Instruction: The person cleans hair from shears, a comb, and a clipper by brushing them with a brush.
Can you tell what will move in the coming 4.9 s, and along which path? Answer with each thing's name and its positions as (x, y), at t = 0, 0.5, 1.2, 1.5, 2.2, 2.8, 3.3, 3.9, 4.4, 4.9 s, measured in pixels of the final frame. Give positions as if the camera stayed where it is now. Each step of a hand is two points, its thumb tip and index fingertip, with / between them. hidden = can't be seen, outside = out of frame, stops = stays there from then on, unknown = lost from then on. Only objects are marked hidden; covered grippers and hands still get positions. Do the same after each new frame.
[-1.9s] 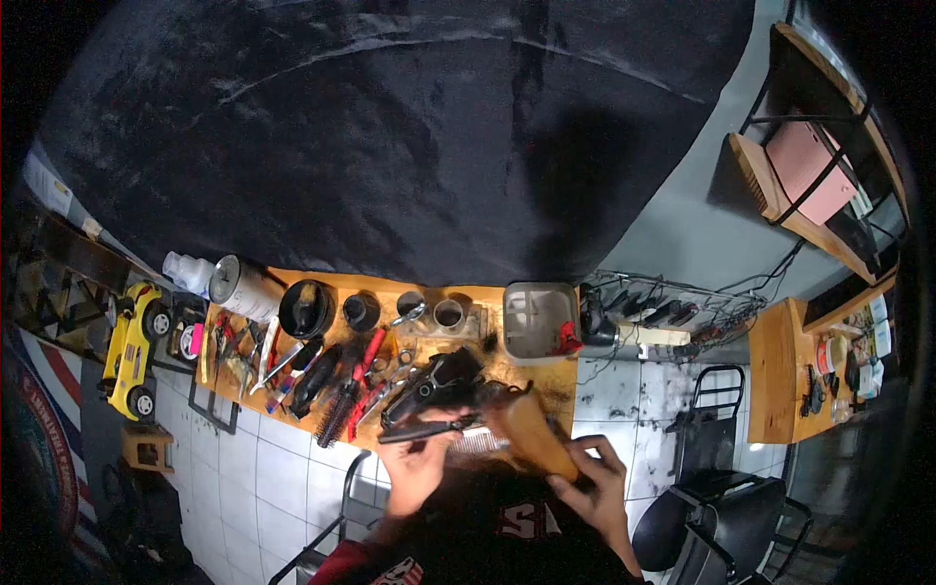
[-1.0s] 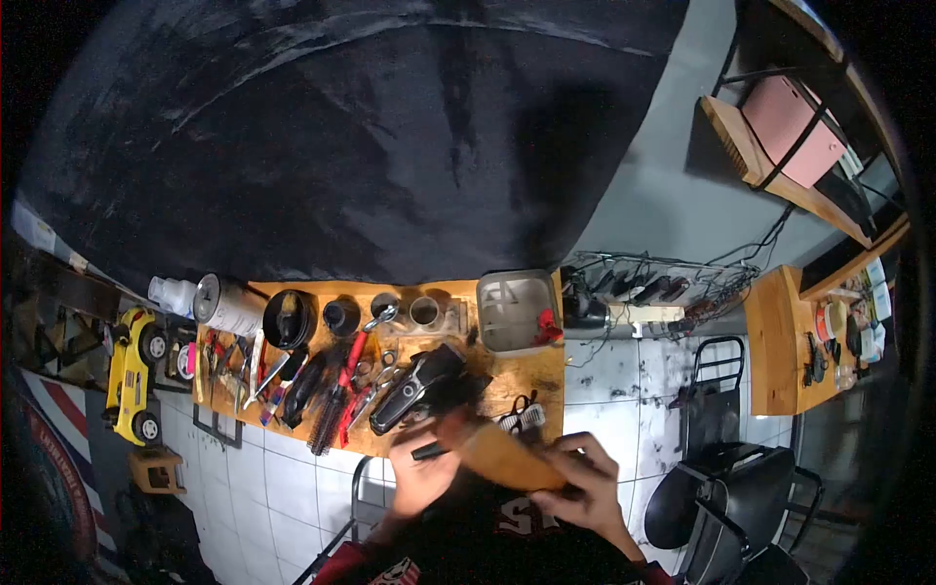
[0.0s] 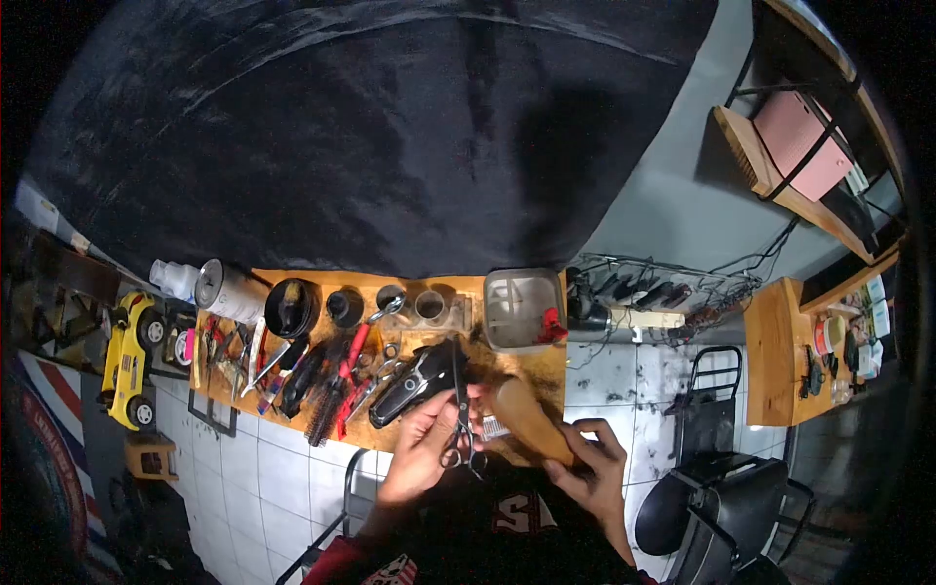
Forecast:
wooden-handled bristle brush: (532, 424) (545, 413) (541, 452) (538, 465) (582, 402) (524, 477) (514, 489) (491, 505) (537, 447) (577, 400)
dark metal barber shears: (464, 415) (486, 431) (507, 417) (497, 416) (506, 430) (504, 425) (501, 425) (490, 418) (493, 417) (499, 423)
left hand: (452, 404)/(478, 392) (473, 437)/(491, 411) (491, 477)/(496, 397) (484, 466)/(485, 386) (492, 453)/(516, 416) (490, 434)/(508, 426) (482, 436)/(505, 412) (475, 423)/(495, 405) (475, 425)/(493, 410) (480, 420)/(499, 407)
right hand: (540, 473)/(555, 437) (558, 457)/(575, 419) (571, 486)/(575, 449) (574, 490)/(575, 452) (585, 449)/(599, 413) (561, 502)/(558, 466) (555, 509)/(550, 473) (539, 522)/(530, 488) (559, 484)/(564, 448) (582, 446)/(600, 411)

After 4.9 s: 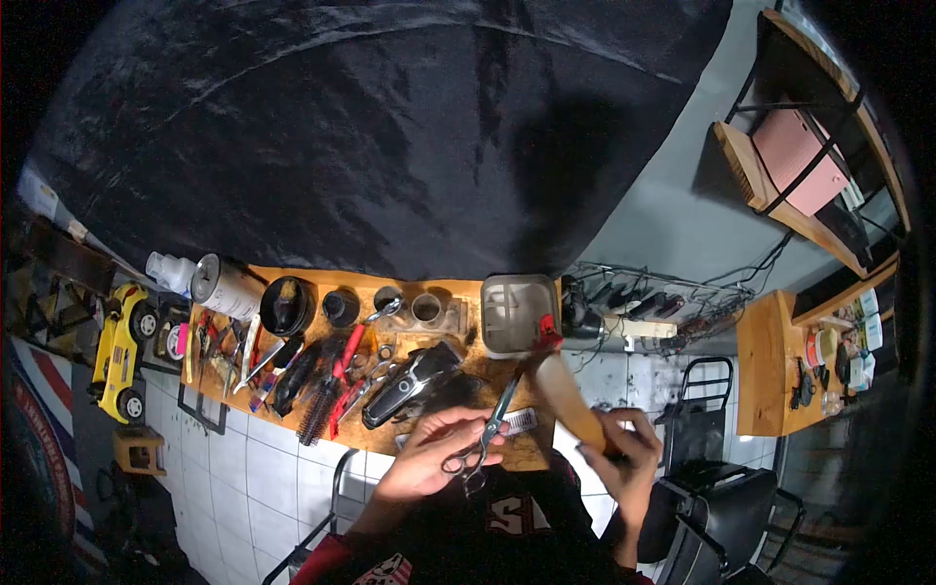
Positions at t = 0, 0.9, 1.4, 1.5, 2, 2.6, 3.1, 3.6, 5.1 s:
wooden-handled bristle brush: (570, 405) (528, 446) (494, 489) (527, 434) (505, 466) (548, 432) (488, 472) (481, 509) (578, 388)
dark metal barber shears: (493, 426) (490, 418) (488, 425) (486, 430) (491, 425) (495, 445) (475, 420) (482, 418) (496, 434)
left hand: (475, 422)/(494, 410) (474, 426)/(481, 419) (470, 425)/(480, 416) (470, 429)/(479, 419) (468, 430)/(481, 427) (481, 447)/(501, 433) (456, 407)/(492, 400) (468, 420)/(498, 408) (482, 430)/(502, 427)
right hand: (575, 450)/(593, 417) (553, 476)/(561, 445) (534, 503)/(533, 471) (553, 470)/(561, 438) (543, 494)/(545, 458) (564, 468)/(574, 430) (526, 494)/(524, 461) (527, 515)/(525, 478) (579, 436)/(598, 403)

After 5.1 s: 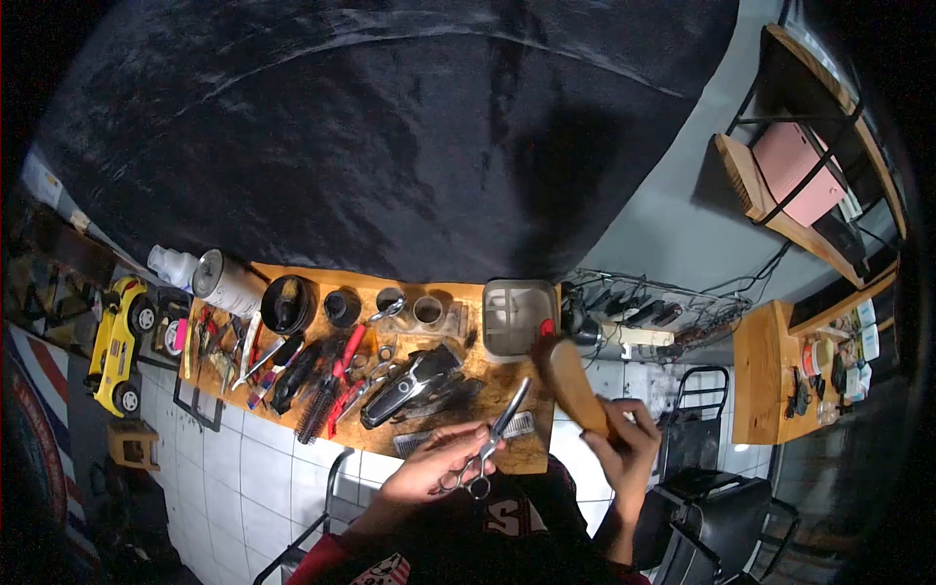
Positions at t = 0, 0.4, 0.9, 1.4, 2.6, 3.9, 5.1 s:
wooden-handled bristle brush: (576, 392) (549, 411) (551, 406) (534, 415) (493, 482) (521, 404) (599, 380)
dark metal barber shears: (494, 436) (487, 441) (487, 443) (478, 435) (477, 402) (473, 420) (491, 404)
left hand: (480, 432)/(501, 429) (476, 442)/(493, 423) (482, 440)/(500, 417) (468, 433)/(485, 418) (466, 397)/(488, 378) (463, 421)/(485, 395) (466, 399)/(497, 384)
right hand: (576, 439)/(596, 407) (555, 447)/(578, 420) (561, 452)/(577, 423) (552, 456)/(566, 423) (526, 506)/(526, 468) (532, 456)/(547, 420) (542, 429)/(549, 417)

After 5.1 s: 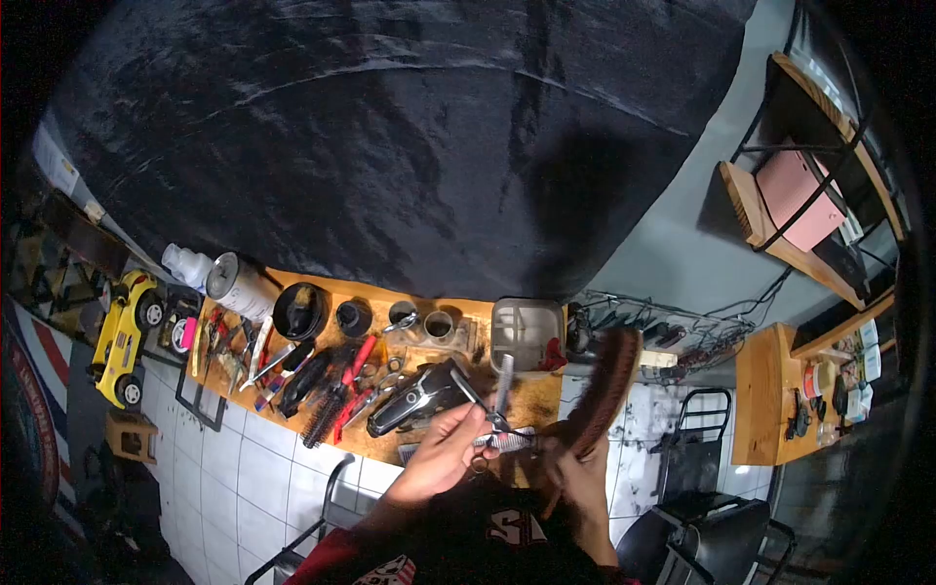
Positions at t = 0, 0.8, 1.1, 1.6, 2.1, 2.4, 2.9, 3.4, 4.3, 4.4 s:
wooden-handled bristle brush: (601, 398) (580, 432) (599, 401) (589, 406) (575, 414) (543, 450) (562, 435) (576, 424) (544, 463) (577, 412)
dark metal barber shears: (496, 417) (515, 432) (514, 432) (508, 428) (507, 430) (506, 421) (509, 435) stops
left hand: (472, 411)/(502, 398) (498, 447)/(523, 433) (496, 452)/(518, 431) (493, 447)/(516, 432) (497, 449)/(518, 425) (493, 452)/(514, 420) (496, 458)/(517, 433) (493, 463)/(516, 434) (492, 467)/(516, 442) (496, 463)/(518, 434)
right hand: (544, 443)/(551, 432) (572, 467)/(589, 437) (595, 439)/(618, 419) (584, 445)/(609, 418) (577, 451)/(599, 422) (558, 480)/(573, 448) (574, 470)/(592, 438) (586, 462)/(606, 431) (568, 486)/(580, 453) (584, 452)/(607, 423)

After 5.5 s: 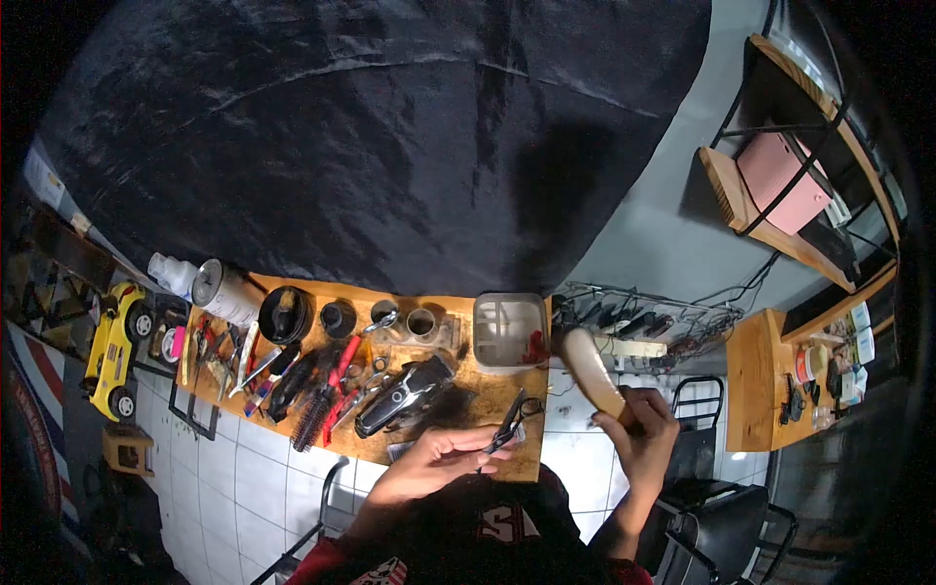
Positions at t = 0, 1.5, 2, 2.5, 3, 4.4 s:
wooden-handled bristle brush: (595, 379) (554, 400) (552, 416) (539, 431) (506, 431) (487, 479)
dark metal barber shears: hidden (492, 431) (497, 435) (492, 444) (471, 420) (450, 412)
right hand: (593, 421)/(618, 396) (566, 438)/(590, 406) (565, 451)/(587, 416) (557, 465)/(571, 427) (523, 467)/(538, 434) (518, 501)/(521, 464)

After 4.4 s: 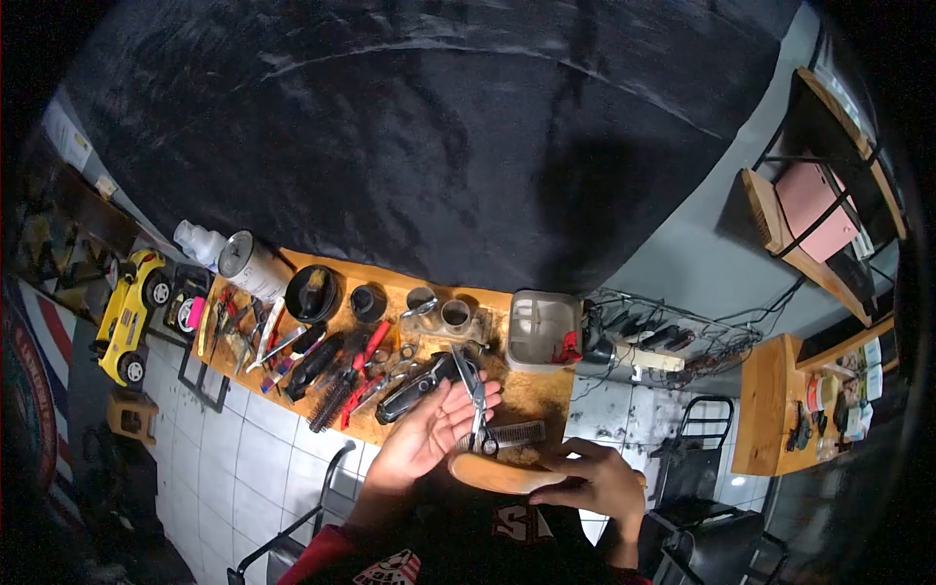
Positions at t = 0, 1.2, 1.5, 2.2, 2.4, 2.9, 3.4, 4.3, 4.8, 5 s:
wooden-handled bristle brush: (509, 475) (531, 412) (512, 475) (534, 404) (497, 479) (499, 492) (568, 399) (612, 376) (513, 461) (568, 389)
dark metal barber shears: (480, 405) (481, 411) (475, 406) (491, 413) (483, 403) (479, 404) (491, 420) (474, 413) (488, 424) (481, 435)
left hand: (443, 377)/(485, 376) (438, 389)/(480, 384) (434, 384)/(479, 375) (441, 389)/(486, 387) (430, 375)/(486, 374) (423, 376)/(485, 380) (485, 449)/(504, 399) (475, 421)/(493, 397) (446, 386)/(517, 401) (445, 393)/(519, 407)
right hand: (538, 499)/(544, 463) (541, 464)/(557, 428) (545, 499)/(551, 460) (543, 459)/(561, 423) (524, 506)/(525, 470) (534, 513)/(530, 478) (574, 446)/(590, 406) (607, 423)/(626, 395) (540, 487)/(552, 448) (571, 433)/(591, 410)

